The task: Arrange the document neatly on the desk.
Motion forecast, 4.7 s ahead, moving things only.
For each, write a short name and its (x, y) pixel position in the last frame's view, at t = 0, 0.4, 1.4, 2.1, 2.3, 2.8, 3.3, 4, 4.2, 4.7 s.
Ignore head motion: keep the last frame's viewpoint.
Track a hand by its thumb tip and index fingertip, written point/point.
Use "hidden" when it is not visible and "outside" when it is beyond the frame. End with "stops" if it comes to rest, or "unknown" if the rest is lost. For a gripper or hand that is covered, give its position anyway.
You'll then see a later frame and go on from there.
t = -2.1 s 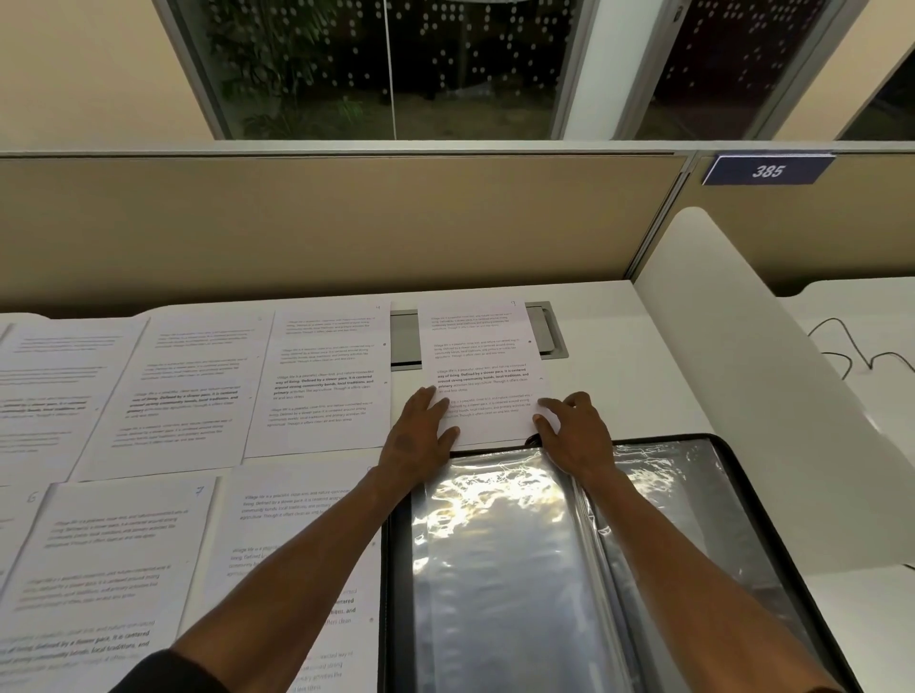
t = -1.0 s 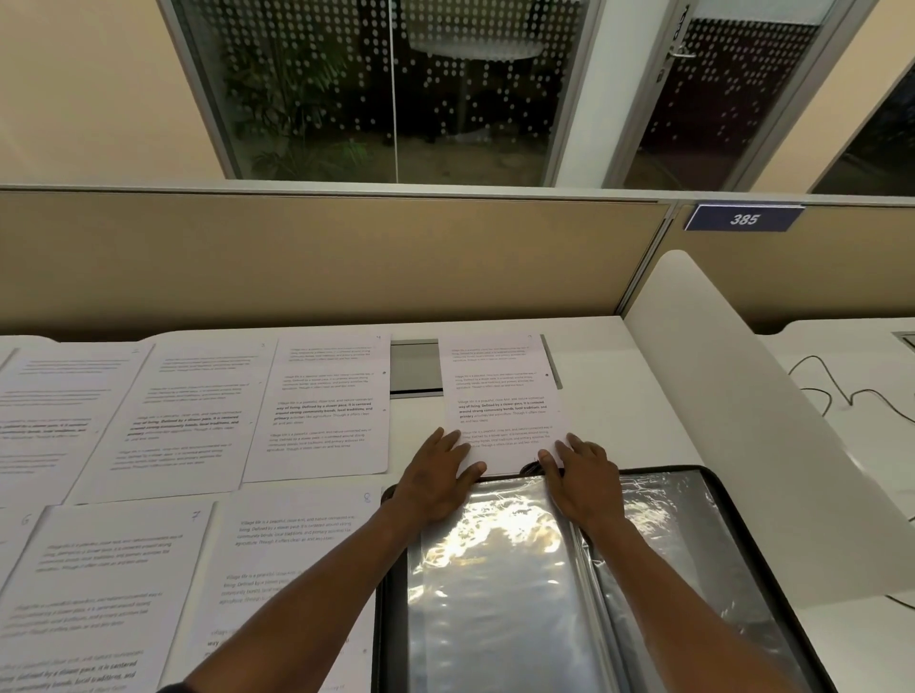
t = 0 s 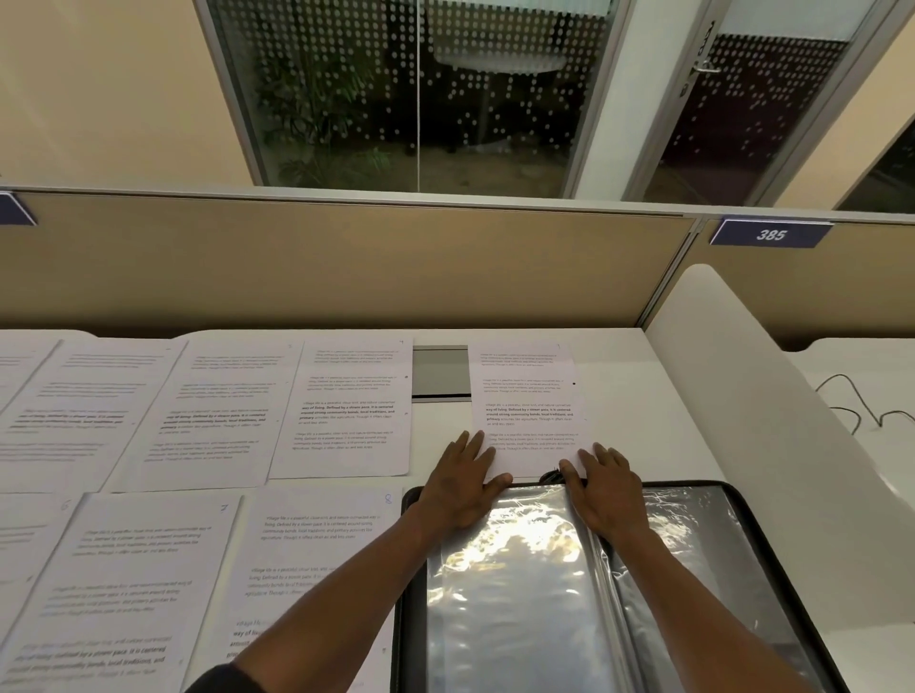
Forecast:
printed paper sheet: (20, 367) (20, 367) (20, 367) (20, 367) (20, 367) (20, 367) (20, 367) (20, 367) (20, 367) outside
left hand: (510, 470)/(487, 441) (486, 476)/(464, 450) outside outside outside outside outside outside outside outside
right hand: (567, 463)/(582, 451) (519, 467)/(540, 441) (150, 561)/(232, 462) outside/(64, 486) outside/(60, 483) outside/(18, 484) outside outside outside outside

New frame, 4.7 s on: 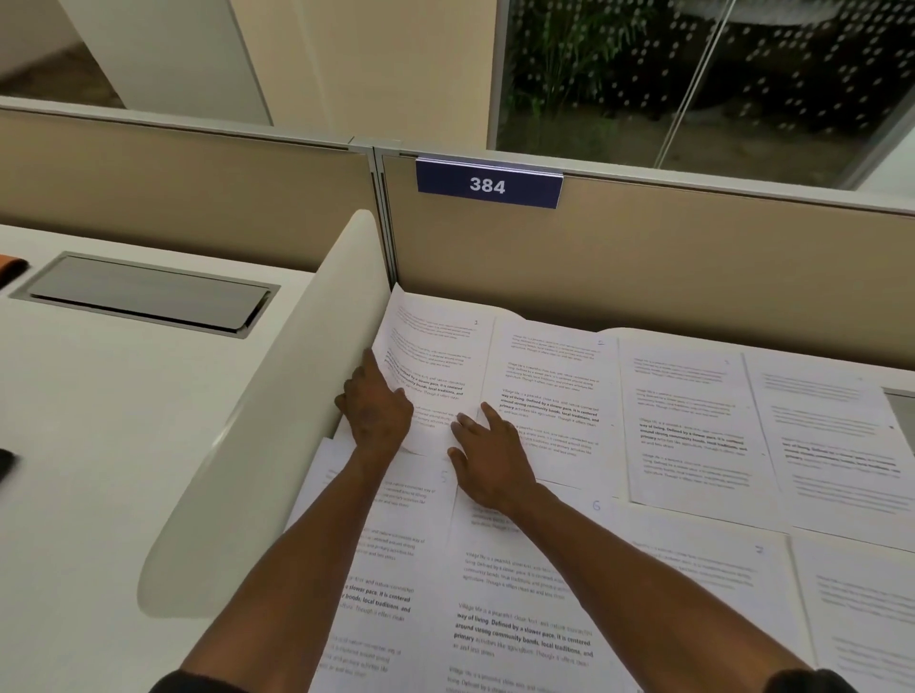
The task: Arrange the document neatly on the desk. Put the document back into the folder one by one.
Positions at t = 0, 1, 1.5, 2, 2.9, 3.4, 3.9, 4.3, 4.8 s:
printed paper sheet: (426, 372) (629, 538) outside outside outside outside stops
left hand: (402, 390)/(368, 356) (579, 565)/(544, 527) outside outside outside outside outside outside outside
right hand: (452, 445)/(455, 418) (714, 627)/(724, 585) outside outside outside outside outside outside outside

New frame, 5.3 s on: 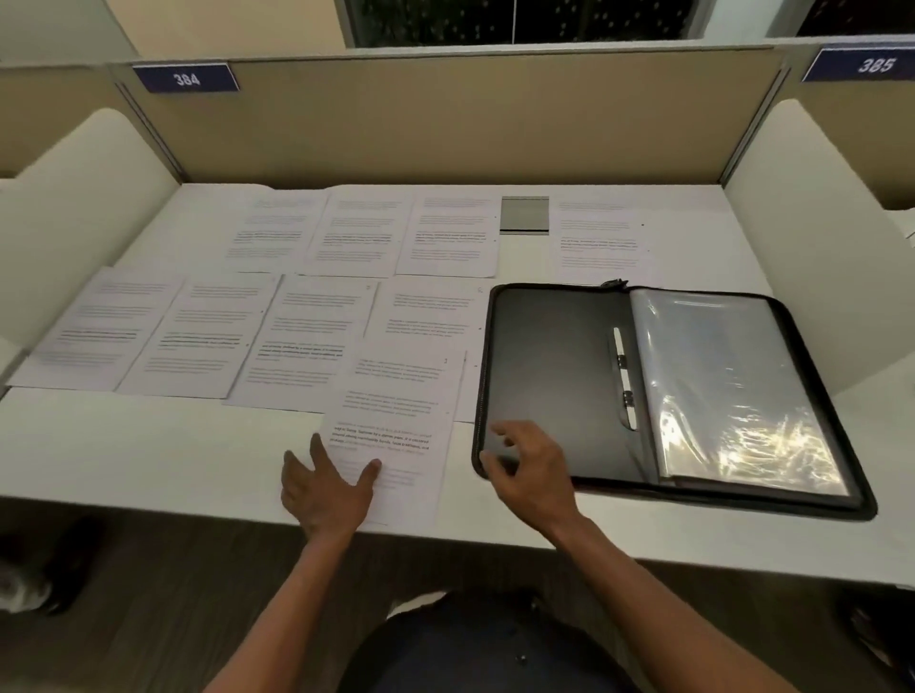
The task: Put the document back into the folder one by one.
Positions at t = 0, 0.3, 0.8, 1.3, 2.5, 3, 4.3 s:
printed paper sheet: (392, 432) (377, 439) (384, 455) (441, 457) (831, 652) (862, 669) (769, 604)
left hand: (377, 462)/(314, 442) (365, 467)/(294, 439) (329, 453)/(321, 437) (375, 467)/(373, 437) (728, 489)/(714, 468) (706, 464)/(695, 478) (722, 463)/(727, 456)
right hand: (478, 457)/(483, 429) (409, 505)/(416, 469) (421, 498)/(440, 461) (500, 488)/(504, 485) outside/(891, 675) outside (859, 656)/(842, 630)

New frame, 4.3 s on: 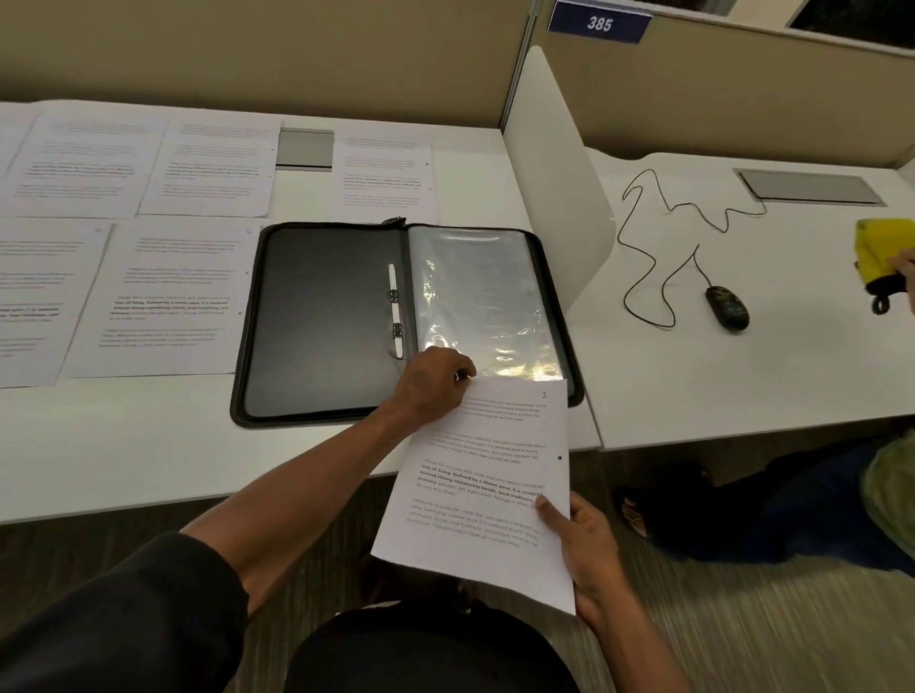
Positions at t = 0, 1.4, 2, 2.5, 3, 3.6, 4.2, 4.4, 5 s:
printed paper sheet: (486, 483) (514, 445) (501, 428) (500, 402) (496, 379) (496, 344) (492, 333) (486, 320) (478, 299)
left hand: (466, 376)/(472, 370) (497, 378)/(499, 374) (480, 430)/(459, 411) (435, 428)/(429, 402) (433, 405)/(427, 386) (482, 385)/(471, 366) (482, 367)/(479, 363) (483, 365)/(480, 360) (472, 367)/(468, 355)
right hand: (538, 504)/(532, 489) (568, 414)/(556, 412) (551, 419)/(552, 410) (551, 422)/(571, 395) (549, 422)/(561, 392) (537, 422)/(528, 402) (501, 413)/(489, 382) (491, 396)/(480, 369) (478, 375)/(460, 350)

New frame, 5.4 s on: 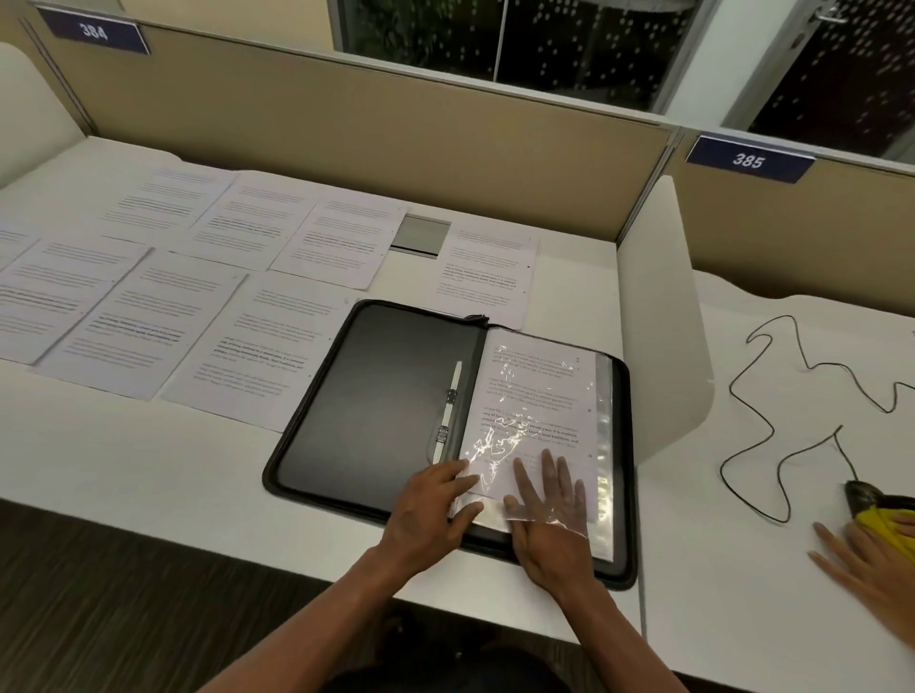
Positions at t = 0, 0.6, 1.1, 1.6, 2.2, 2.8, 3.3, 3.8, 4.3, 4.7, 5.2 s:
left hand: (479, 503)/(475, 471) (485, 500)/(481, 478) (485, 497)/(483, 480) (436, 470)/(421, 446) (398, 454)/(383, 430) (278, 385)/(265, 357) (164, 326)/(143, 294) (122, 271)/(96, 239) (118, 210)/(93, 194) (135, 210)/(99, 192) (144, 195)/(101, 174)
right hand: (514, 504)/(523, 468) (507, 501)/(526, 462) (497, 551)/(494, 503) (532, 480)/(535, 442) (457, 449)/(466, 407) (334, 364)/(359, 311) (233, 307)/(261, 252) (164, 251)/(192, 200) (137, 222)/(163, 196) (140, 229)/(163, 217) (136, 229)/(159, 218)

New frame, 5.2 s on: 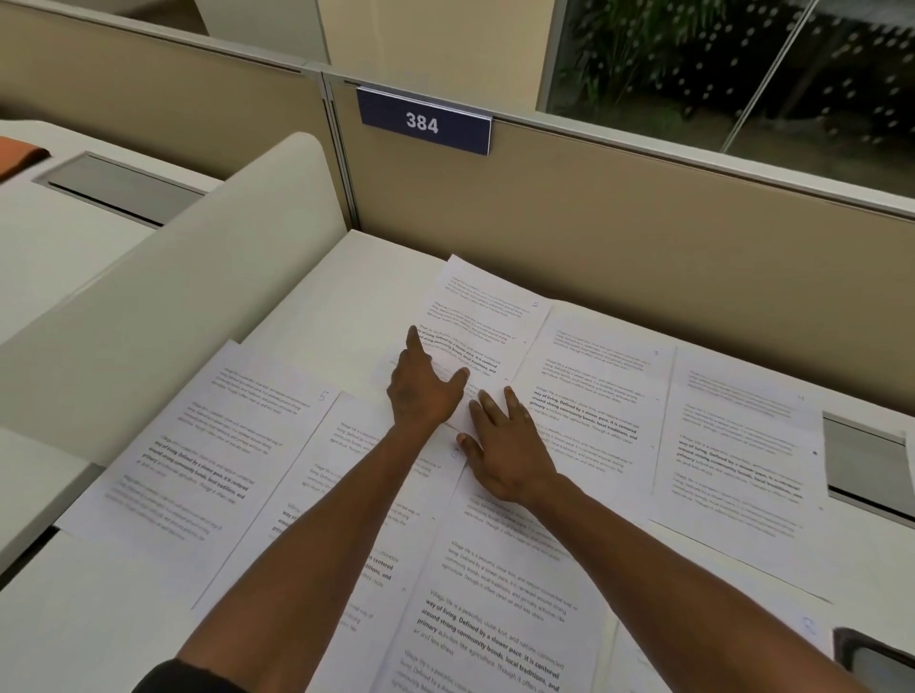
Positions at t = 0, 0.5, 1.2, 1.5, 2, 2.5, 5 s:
printed paper sheet: (466, 343) (461, 342) (480, 337) (483, 342) (471, 310) (461, 481) outside
left hand: (468, 369)/(411, 328) (446, 375)/(388, 336) (464, 354)/(409, 329) (449, 340)/(408, 316) (360, 349)/(333, 354) (423, 434)/(468, 438) outside
right hand: (461, 430)/(475, 396) (460, 419)/(475, 384) (440, 424)/(475, 369) (435, 418)/(473, 366) (492, 398)/(491, 385) (579, 612)/(562, 592) outside

